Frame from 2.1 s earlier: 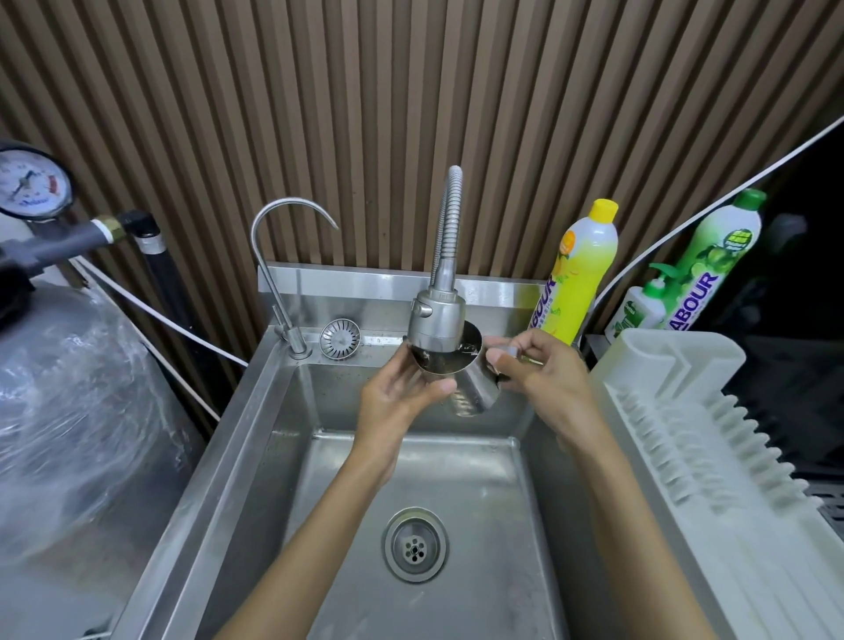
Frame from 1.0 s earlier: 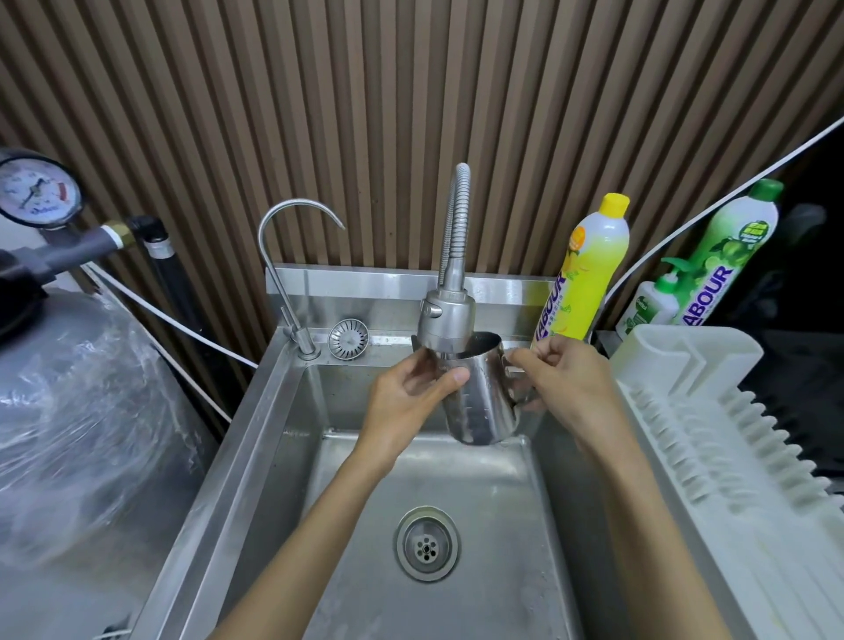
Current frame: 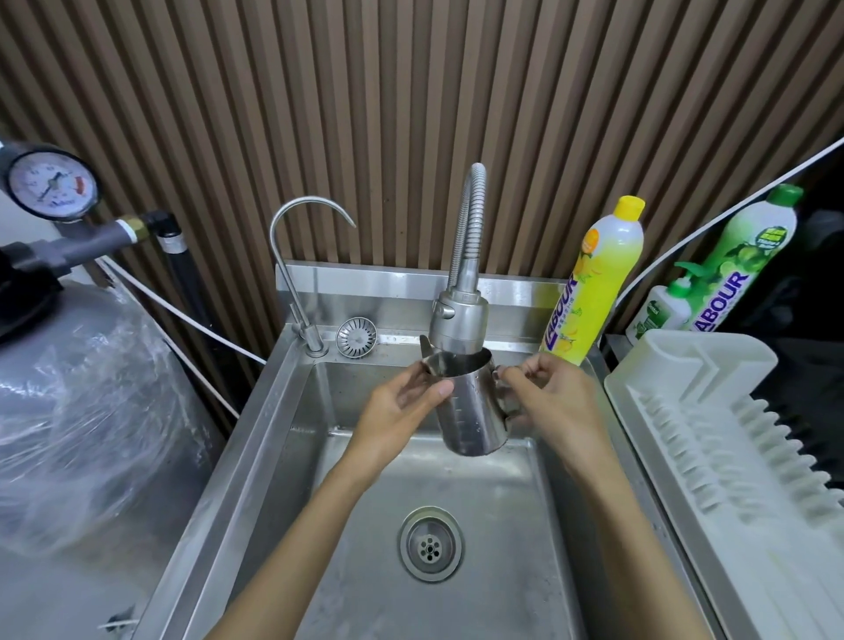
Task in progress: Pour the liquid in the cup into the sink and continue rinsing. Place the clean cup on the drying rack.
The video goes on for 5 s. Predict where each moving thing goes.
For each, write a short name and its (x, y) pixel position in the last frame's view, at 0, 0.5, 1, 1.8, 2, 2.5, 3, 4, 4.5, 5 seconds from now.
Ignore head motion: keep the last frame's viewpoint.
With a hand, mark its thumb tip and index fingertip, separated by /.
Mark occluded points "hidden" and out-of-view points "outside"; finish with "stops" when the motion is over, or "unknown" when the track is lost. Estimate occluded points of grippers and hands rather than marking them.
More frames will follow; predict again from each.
stainless steel cup with handle: (467, 401) (433, 370) (465, 395) (453, 378) (448, 374) (448, 379) (455, 392) (785, 437) (756, 449) (769, 454)
left hand: (450, 389)/(446, 359) (447, 364)/(422, 311) (439, 403)/(440, 378) (412, 386)/(428, 406) (414, 377)/(430, 400) (461, 397)/(449, 385) (466, 424)/(445, 359) (778, 435)/(786, 390) (754, 453)/(770, 422) outside
right hand: (500, 367)/(513, 384) (480, 373)/(493, 380) (481, 368)/(487, 380) (456, 406)/(443, 403) (450, 410)/(436, 407) (452, 400)/(456, 348) (433, 401)/(469, 353) (780, 474)/(785, 401) (773, 493)/(751, 417) outside

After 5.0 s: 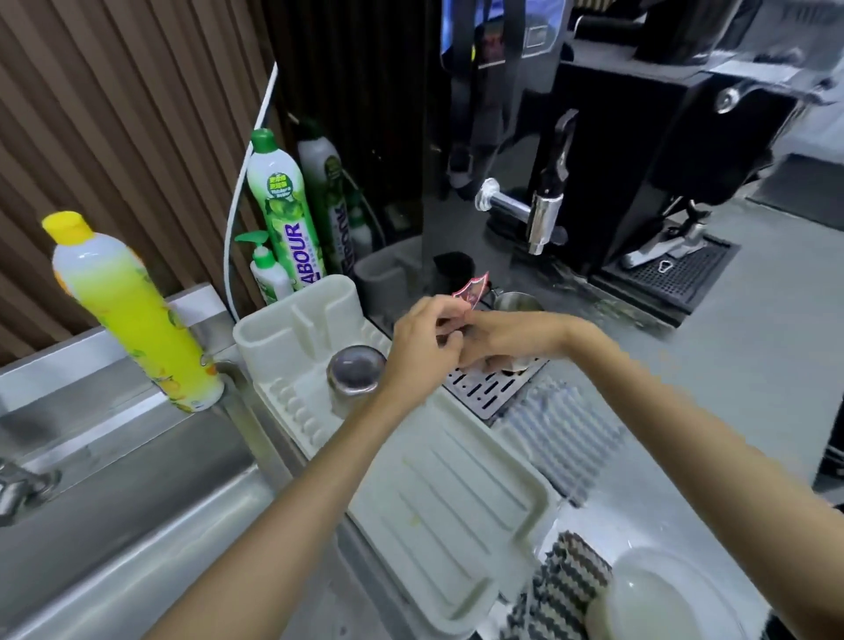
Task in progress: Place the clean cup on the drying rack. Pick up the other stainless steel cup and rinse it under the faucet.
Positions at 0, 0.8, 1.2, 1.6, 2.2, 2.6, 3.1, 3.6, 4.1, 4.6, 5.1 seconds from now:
stainless steel cup with handle: (517, 321) (520, 347) (521, 341) (509, 338) (375, 385) (89, 515) outside outside outside outside outside
left hand: (450, 331)/(469, 307) (542, 352)/(494, 321) (519, 357)/(508, 356) (533, 408)/(527, 365) (407, 440)/(359, 365) (119, 548)/(73, 509) outside outside outside outside outside
right hand: (452, 361)/(435, 345) (556, 346)/(552, 336) (523, 357)/(517, 388) (532, 350)/(528, 356) (416, 361)/(413, 373) (109, 495)/(110, 509) outside outside outside outside outside

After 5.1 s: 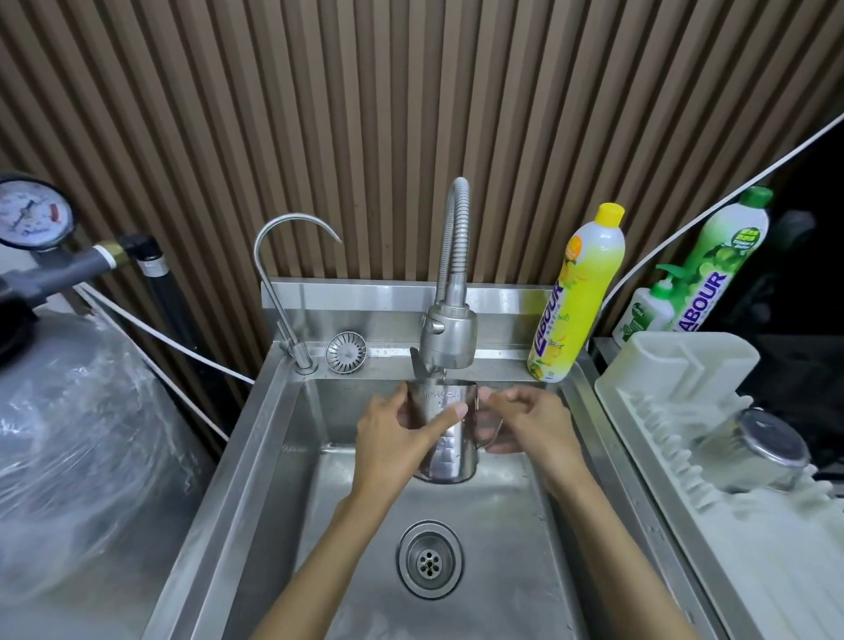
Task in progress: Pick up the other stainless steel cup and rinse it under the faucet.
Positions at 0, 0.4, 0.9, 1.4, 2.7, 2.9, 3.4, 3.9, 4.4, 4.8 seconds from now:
stainless steel cup with handle: (443, 429) (444, 378) (442, 429) (446, 372) (425, 407) (447, 432) (443, 376) (459, 429) (442, 375) (444, 437)
left hand: (466, 408)/(437, 389) (467, 415)/(437, 357) (470, 404)/(434, 395) (466, 404)/(429, 334) (463, 397)/(421, 341) (463, 403)/(450, 400) (462, 401)/(426, 335) (469, 388)/(452, 402) (463, 400)/(427, 344) (461, 410)/(440, 408)
right hand: (479, 390)/(487, 406) (490, 382)/(500, 385) (477, 395)/(488, 412) (488, 381)/(501, 383) (468, 395)/(472, 407) (480, 387)/(498, 414) (481, 383)/(493, 386) (485, 378)/(506, 402) (479, 366)/(502, 374) (473, 390)/(490, 407)

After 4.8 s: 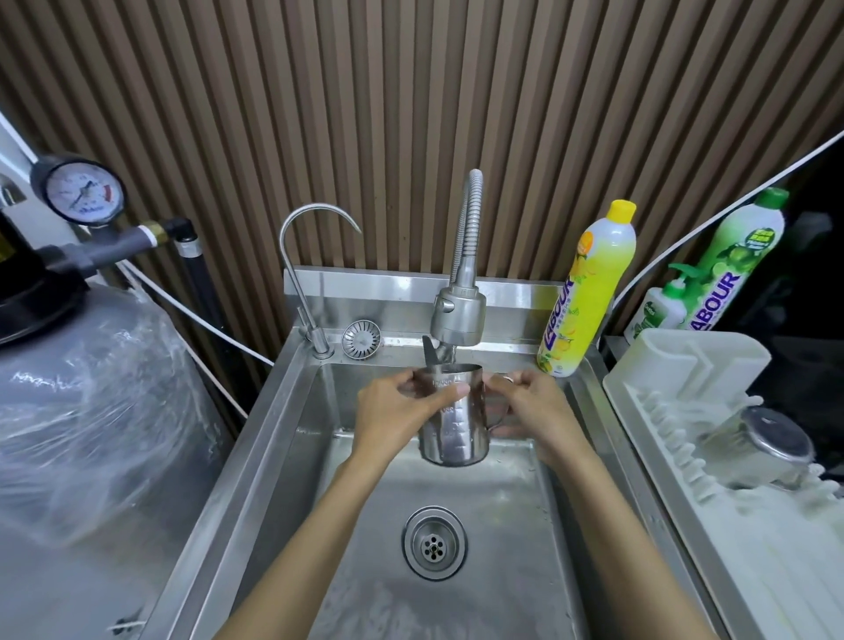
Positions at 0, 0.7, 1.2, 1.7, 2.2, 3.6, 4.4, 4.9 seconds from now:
stainless steel cup with handle: (451, 414) (444, 367) (494, 385) (437, 362) (486, 374) (438, 355) (468, 347) (446, 396)
left hand: (467, 388)/(448, 387) (482, 373)/(439, 310) (483, 400)/(476, 375) (472, 370)/(437, 307) (483, 389)/(465, 362) (464, 374)/(423, 312) (483, 377)/(450, 325) (476, 374)/(426, 341)
right hand: (480, 372)/(495, 389) (480, 363)/(493, 369) (504, 356)/(529, 368) (476, 359)/(485, 365) (505, 347)/(521, 354) (480, 361)/(492, 366) (503, 347)/(520, 351) (487, 368)/(491, 377)

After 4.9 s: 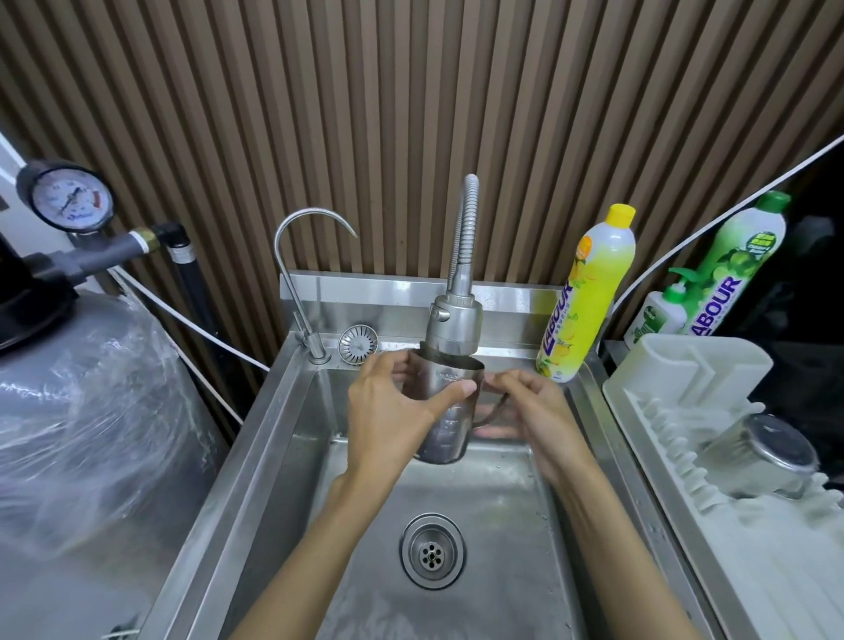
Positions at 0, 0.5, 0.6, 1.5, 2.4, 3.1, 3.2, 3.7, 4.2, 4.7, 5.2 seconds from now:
stainless steel cup with handle: (442, 405) (469, 359) (452, 353) (471, 360) (469, 382) (467, 418) (485, 407) (436, 364) (482, 404) (437, 361) (459, 411)
left hand: (471, 384)/(421, 349) (475, 391)/(453, 338) (468, 379)/(441, 319) (469, 385)/(452, 327) (476, 410)/(457, 362) (489, 406)/(464, 384) (495, 415)/(472, 383) (462, 384)/(429, 313) (479, 405)/(469, 384) (460, 392)/(431, 320) (466, 402)/(451, 381)
right hand: (484, 376)/(488, 386) (500, 352)/(517, 360) (489, 349)/(508, 358) (502, 357)/(522, 366) (492, 360)/(511, 370) (494, 374)/(514, 391) (500, 368)/(528, 386) (478, 371)/(478, 382) (500, 360)/(517, 382) (479, 375)/(481, 382) (495, 372)/(503, 386)

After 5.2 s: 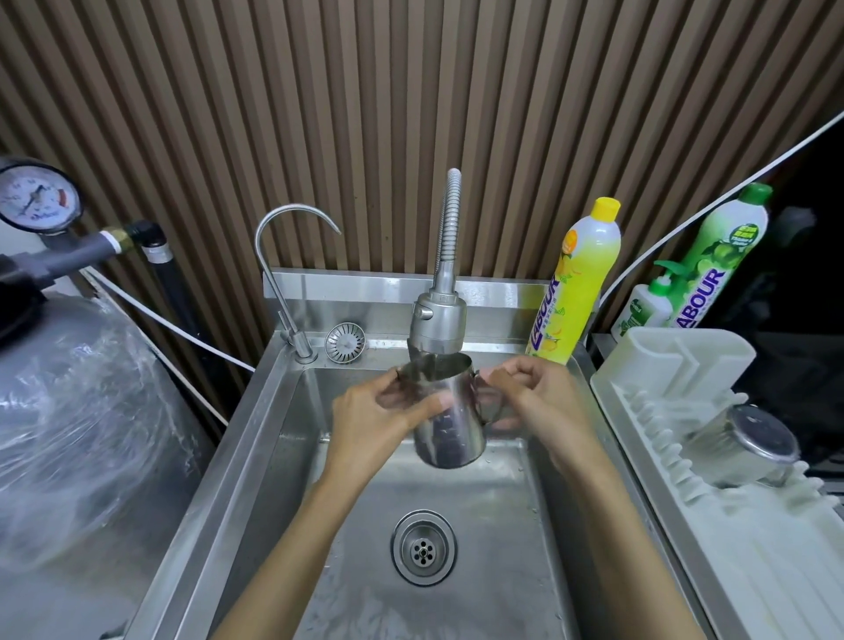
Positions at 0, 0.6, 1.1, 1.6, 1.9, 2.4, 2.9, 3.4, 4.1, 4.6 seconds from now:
stainless steel cup with handle: (444, 410) (416, 348) (432, 415) (435, 349) (407, 384) (457, 385) (403, 378) (456, 403) (403, 372) (461, 403)
left hand: (451, 401)/(436, 379) (449, 371)/(414, 308) (456, 389)/(430, 373) (454, 378)/(425, 316) (445, 376)/(409, 320) (456, 399)/(444, 359) (443, 378)/(396, 324) (448, 397)/(440, 365) (444, 369)/(403, 316) (449, 408)/(444, 381)
right hand: (480, 369)/(489, 384) (464, 360)/(464, 367) (472, 375)/(481, 392) (479, 346)/(487, 356) (450, 374)/(451, 383) (482, 357)/(497, 372) (446, 368)/(448, 381) (482, 359)/(502, 379) (447, 370)/(451, 383) (479, 362)/(502, 381)

